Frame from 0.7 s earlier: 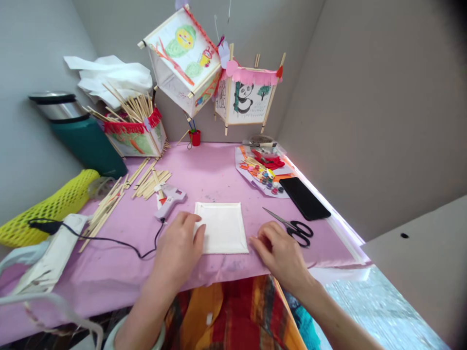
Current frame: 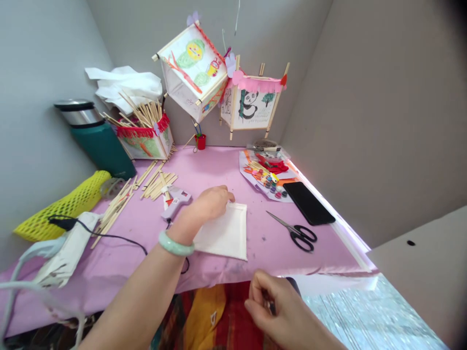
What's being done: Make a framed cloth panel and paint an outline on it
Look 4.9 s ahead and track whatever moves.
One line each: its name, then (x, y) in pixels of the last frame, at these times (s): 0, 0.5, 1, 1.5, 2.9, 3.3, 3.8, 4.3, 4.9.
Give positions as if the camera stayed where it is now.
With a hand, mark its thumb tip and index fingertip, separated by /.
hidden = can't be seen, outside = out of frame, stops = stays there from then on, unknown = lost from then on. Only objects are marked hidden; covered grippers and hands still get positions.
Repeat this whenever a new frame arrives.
lilac hot glue gun: (177, 201) (177, 201) (177, 201) (176, 200) (246, 246) (235, 249) (221, 248) (216, 247) (216, 247)
left hand: (222, 202)/(233, 201) (245, 282)/(252, 273) (208, 261)/(223, 256) (175, 214)/(170, 210) (168, 215)/(166, 199) (165, 247)/(177, 244) (180, 247)/(182, 250) (184, 246)/(186, 246) (183, 246)/(187, 248)
right hand: (251, 303)/(261, 309) (242, 266)/(250, 276) (248, 260)/(238, 263) (246, 258)/(241, 267) (240, 250)/(231, 281) (224, 254)/(223, 275) (211, 252)/(216, 281) (207, 249)/(207, 272) (207, 249)/(209, 270)

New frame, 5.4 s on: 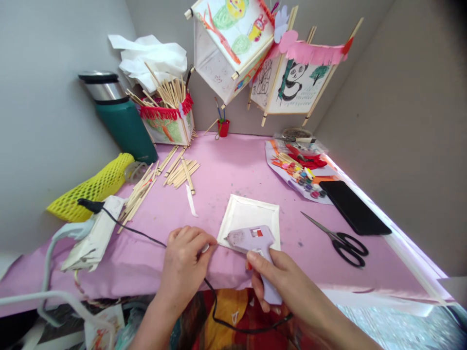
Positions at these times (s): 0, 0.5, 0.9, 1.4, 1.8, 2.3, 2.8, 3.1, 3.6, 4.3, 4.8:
lilac hot glue gun: (258, 248) (258, 250) (253, 251) (253, 239) (251, 241) (251, 246) (251, 245) (260, 240) (273, 243) (269, 244) (265, 243)
left hand: (212, 243)/(216, 246) (213, 241)/(217, 243) (214, 239)/(216, 242) (214, 239)/(216, 242) (213, 238)/(215, 241) (213, 237)/(213, 240) (213, 237)/(214, 241) (212, 235)/(215, 240) (214, 248)/(224, 242) (211, 242)/(213, 235) (214, 240)/(217, 244)
right hand: (246, 249)/(256, 286) (245, 256)/(253, 283) (244, 258)/(249, 277) (246, 244)/(253, 261) (244, 249)/(253, 265) (243, 256)/(247, 272) (244, 254)/(244, 267) (250, 249)/(252, 263) (260, 246)/(263, 266) (257, 250)/(264, 268) (255, 252)/(260, 268)

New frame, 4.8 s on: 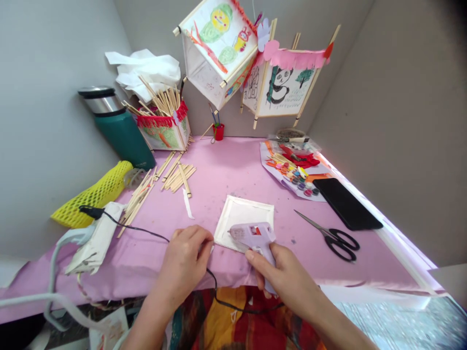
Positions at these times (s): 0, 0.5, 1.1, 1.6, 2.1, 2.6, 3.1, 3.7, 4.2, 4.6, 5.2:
lilac hot glue gun: (256, 241) (254, 240) (240, 241) (240, 241) (240, 242) (264, 234) (256, 237) (255, 236) (267, 233) (260, 233) (257, 232)
small white cloth scrap: (212, 249) (209, 242) (211, 250) (211, 249) (210, 249) (211, 251) (211, 250) (210, 245) (201, 240) hidden hidden
left hand: (209, 241)/(212, 244) (209, 235)/(213, 238) (208, 240)/(211, 242) (209, 240)/(210, 244) (209, 240)/(210, 244) (210, 242)/(213, 247) (213, 240)/(216, 243) (216, 236)/(214, 235) (198, 232)/(203, 230) (215, 238)/(215, 241) (216, 231)/(214, 234)
right hand: (247, 250)/(252, 265) (245, 251)/(248, 263) (233, 251)/(236, 264) (234, 252)/(237, 267) (235, 251)/(242, 266) (252, 245)/(253, 249) (246, 248)/(245, 247) (247, 248)/(246, 244) (256, 244)/(249, 236) (249, 244)/(241, 238) (248, 241)/(240, 232)

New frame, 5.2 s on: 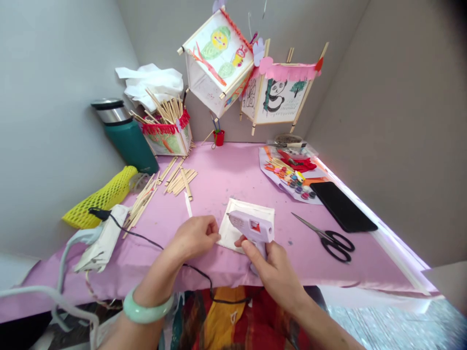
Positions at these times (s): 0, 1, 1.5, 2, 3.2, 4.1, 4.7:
lilac hot glue gun: (254, 232) (257, 232) (266, 230) (271, 230) (162, 195) (162, 205) (162, 205)
long white cloth strip: (188, 205) (188, 205) (188, 205) (188, 205) (188, 205) (268, 336) (242, 318)
left hand: (216, 232)/(214, 235) (219, 243)/(224, 240) (217, 241)/(223, 232) (267, 261)/(270, 263) (169, 210)/(167, 223) (269, 303)/(272, 298) (231, 311)/(238, 305)
right hand: (245, 241)/(238, 233) (246, 239)/(239, 238) (257, 234)/(245, 240) (265, 242)/(247, 233) (203, 217)/(205, 220) (264, 299)/(255, 307) (252, 298)/(242, 296)

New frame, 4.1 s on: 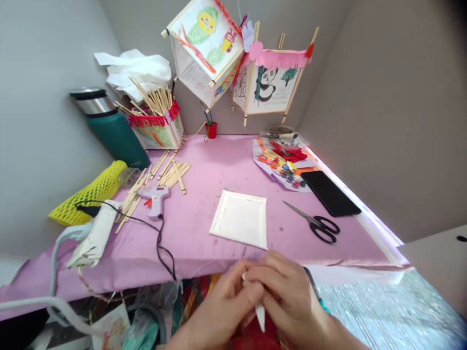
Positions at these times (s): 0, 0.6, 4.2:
long white cloth strip: (259, 311) (238, 300) hidden
left hand: (260, 282)/(263, 279) (226, 295)/(234, 289) unknown
right hand: (255, 280)/(248, 287) (247, 282)/(237, 281) unknown

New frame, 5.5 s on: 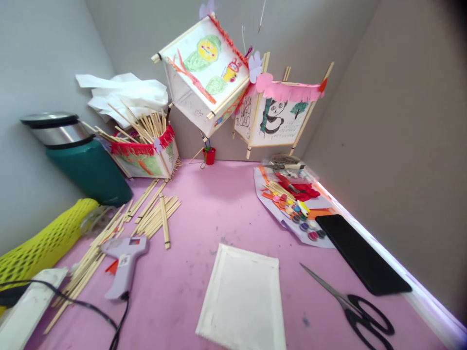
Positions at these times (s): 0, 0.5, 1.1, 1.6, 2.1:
white framed cloth panel: (242, 301) (242, 301) (242, 301) (243, 299) (230, 262)

